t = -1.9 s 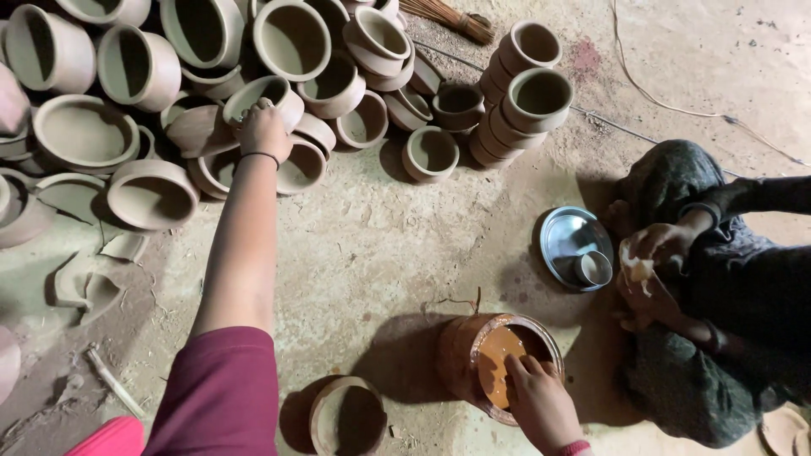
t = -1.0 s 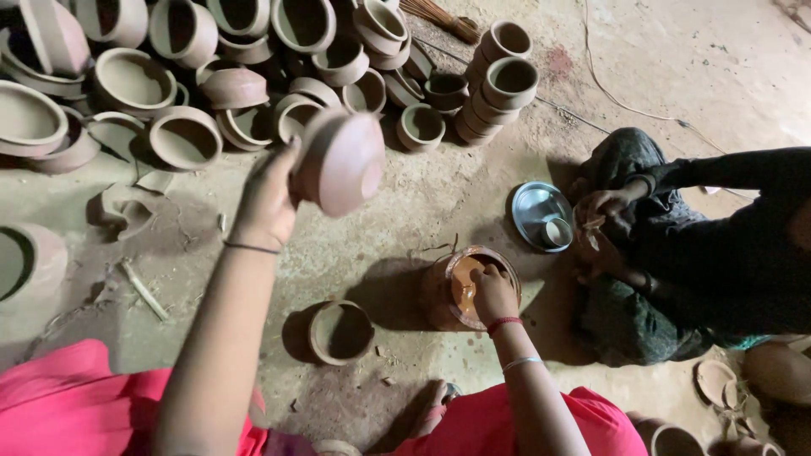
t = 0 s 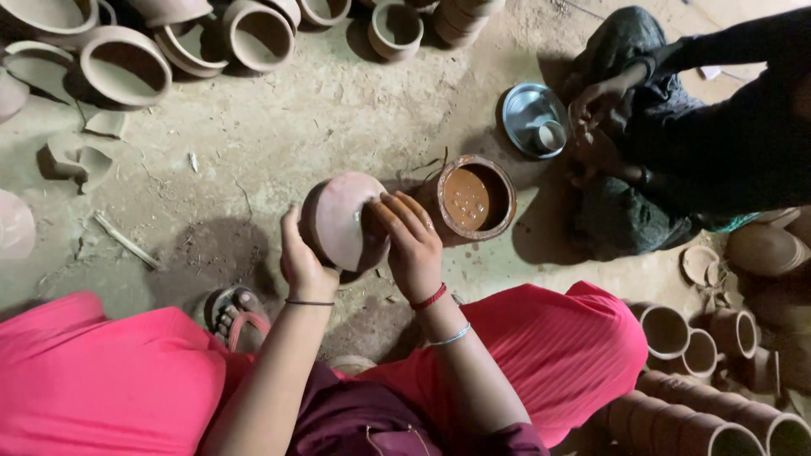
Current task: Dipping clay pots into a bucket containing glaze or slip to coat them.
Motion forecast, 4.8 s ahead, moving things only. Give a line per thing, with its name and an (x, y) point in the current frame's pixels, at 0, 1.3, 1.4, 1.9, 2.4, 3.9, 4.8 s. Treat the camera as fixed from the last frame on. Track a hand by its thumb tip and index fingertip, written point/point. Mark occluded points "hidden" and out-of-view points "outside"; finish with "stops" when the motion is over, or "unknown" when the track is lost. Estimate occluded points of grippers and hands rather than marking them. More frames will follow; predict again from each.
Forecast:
small clay pot: (350, 222) (360, 222) (354, 218) (352, 230) (353, 229) (359, 245) (358, 198)
slip-soaked sponge: (375, 218) (402, 206) (363, 232) (373, 230) (399, 214) (395, 217) (376, 239)
left hand: (290, 206)/(318, 195) (288, 213)/(345, 203) (285, 212)/(340, 202) (306, 206)/(336, 224) (319, 218)/(316, 244) (322, 205)/(352, 236) (280, 184)/(360, 176)
right hand: (385, 233)/(368, 208) (401, 221)/(391, 189) (377, 242)/(358, 215) (394, 240)/(374, 211) (399, 226)/(388, 199) (395, 223)/(386, 202) (378, 250)/(360, 230)

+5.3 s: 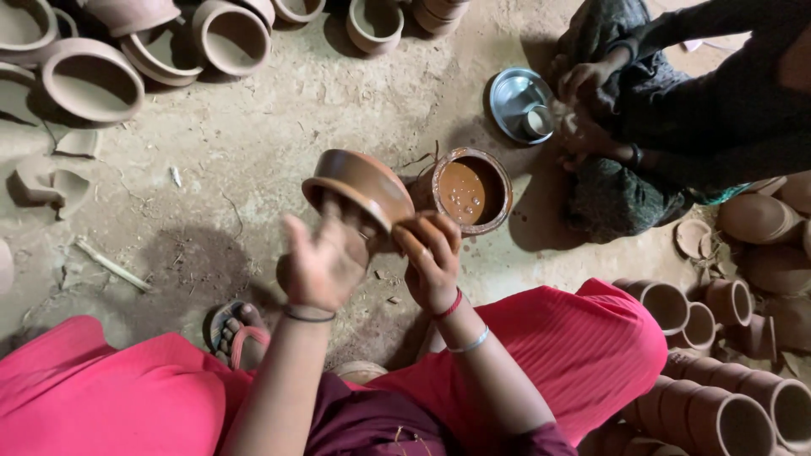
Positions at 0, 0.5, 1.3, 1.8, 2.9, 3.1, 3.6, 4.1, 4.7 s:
small clay pot: (359, 193) (363, 199) (351, 192) (353, 209) (337, 251) (341, 254) (346, 255) (352, 257) (354, 261)
slip-soaked sponge: (405, 236) (400, 223) (388, 219) (376, 218) (382, 260) (388, 262) (351, 215) (391, 247) (373, 284)
left hand: (286, 217)/(357, 179) (351, 242)/(367, 211) (317, 217)/(360, 186) (340, 237)/(372, 212) (329, 216)/(338, 224) (328, 215)/(339, 219) (343, 293)/(311, 243) (343, 289)/(311, 241) (345, 291)/(316, 246)
right hand: (400, 238)/(395, 224) (398, 232)/(391, 214) (387, 221)/(381, 208) (379, 224)/(369, 201) (376, 259)/(380, 247) (383, 256)/(390, 246) (350, 221)/(352, 202) (384, 260)/(378, 254) (376, 286)/(363, 273)

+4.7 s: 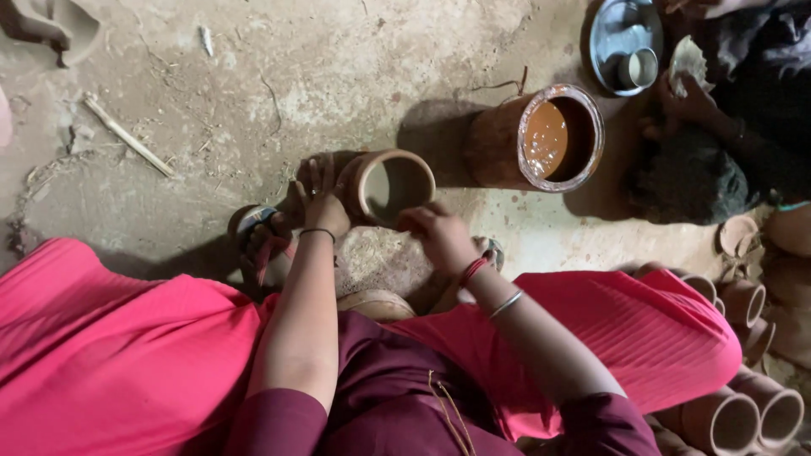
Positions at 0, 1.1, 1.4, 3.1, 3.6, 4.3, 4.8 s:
small clay pot: (390, 189) (389, 182) (382, 192) outside outside outside outside
slip-soaked sponge: (412, 222) (425, 214) (411, 226) outside outside outside (599, 119)
right hand: (414, 225)/(404, 207) (423, 182)/(430, 187) (410, 200)/(410, 201) outside outside outside (587, 137)/(617, 103)

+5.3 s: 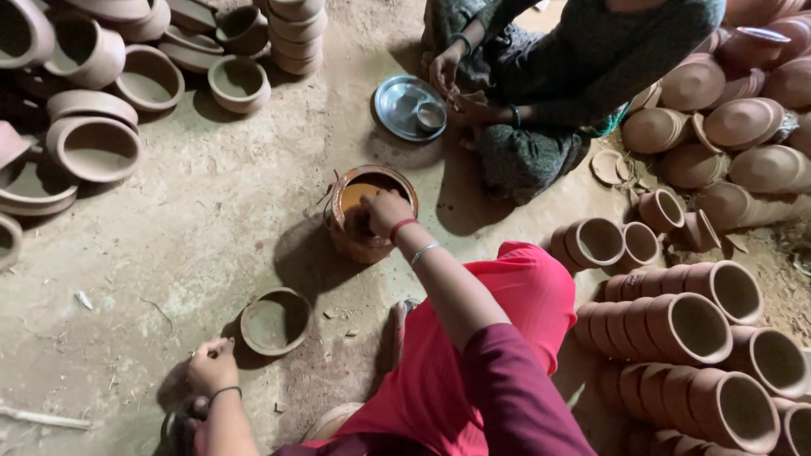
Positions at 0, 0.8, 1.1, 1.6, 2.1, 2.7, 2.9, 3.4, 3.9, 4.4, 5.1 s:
slip-soaked sponge: (361, 215) (360, 205) (353, 200) (355, 206) (351, 206) (352, 202) (354, 202) (367, 190) (366, 173) (372, 179) (366, 181)
left hand: (229, 339)/(222, 341) (219, 343)/(221, 336) (219, 347)/(220, 340) (221, 351)/(221, 345) (222, 350)/(220, 344) (226, 350)/(224, 345) (227, 347)/(225, 343) (183, 342)/(178, 343) outside (6, 225)/(39, 199) (18, 206)/(15, 181)
right hand: (375, 217)/(363, 205) (358, 210)/(358, 204) (359, 207)/(348, 197) (361, 226)/(350, 187) (354, 212)/(348, 204) (351, 206)/(346, 201) (351, 204)/(346, 202) (363, 209)/(359, 171) (360, 188)/(354, 148) (368, 195)/(363, 158) (361, 198)/(357, 161)

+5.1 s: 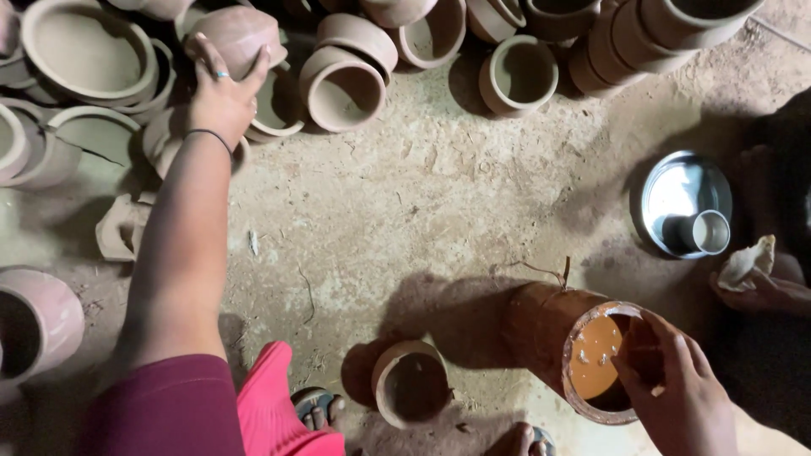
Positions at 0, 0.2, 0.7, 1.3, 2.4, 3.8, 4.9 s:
slip-soaked sponge: (644, 351) (648, 353) (654, 355) (647, 368) (639, 381) (622, 365) (588, 367)
wide clay bowl: (194, 143) (194, 143) (194, 143) (194, 143) (307, 176) (315, 235) (293, 242)
wide clay bowl: (272, 108) (272, 108) (265, 91) (225, 122) hidden hidden (221, 227)
round clay bowl: (343, 92) (343, 92) (343, 92) (343, 92) (319, 101) (299, 160) (263, 165)
left hand: (248, 100)/(256, 69) (232, 109)/(238, 98) (232, 125)/(238, 113) (270, 169)/(312, 108) (284, 156)/(279, 107) (282, 212)/(280, 178) (279, 225)/(267, 186)
right hand: (619, 363)/(649, 312) (622, 367)/(654, 318) (627, 367)/(659, 318) (617, 380)/(654, 329) (617, 394)/(640, 345) (603, 393)/(623, 336) (573, 383)/(576, 343)

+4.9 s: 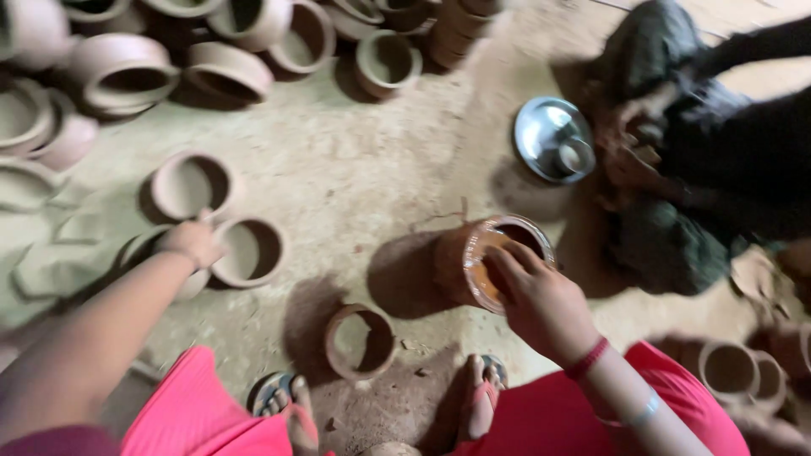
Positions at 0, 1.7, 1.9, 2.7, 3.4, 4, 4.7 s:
slip-soaked sponge: (503, 270) hidden (567, 319) (569, 315) (577, 312) (586, 325) (610, 332)
wide clay bowl: (162, 262) (156, 281) stops
small clay pot: (250, 18) outside outside outside (344, 42) (365, 120) (392, 214)
small clay pot: hidden (240, 21) (240, 21) (265, 31) (288, 41) (281, 106) (323, 198)
left hand: (223, 251)/(203, 218) outside outside (320, 10)/outside (345, 88)/(309, 43) (339, 159)/(352, 109) (362, 242)/(383, 211)

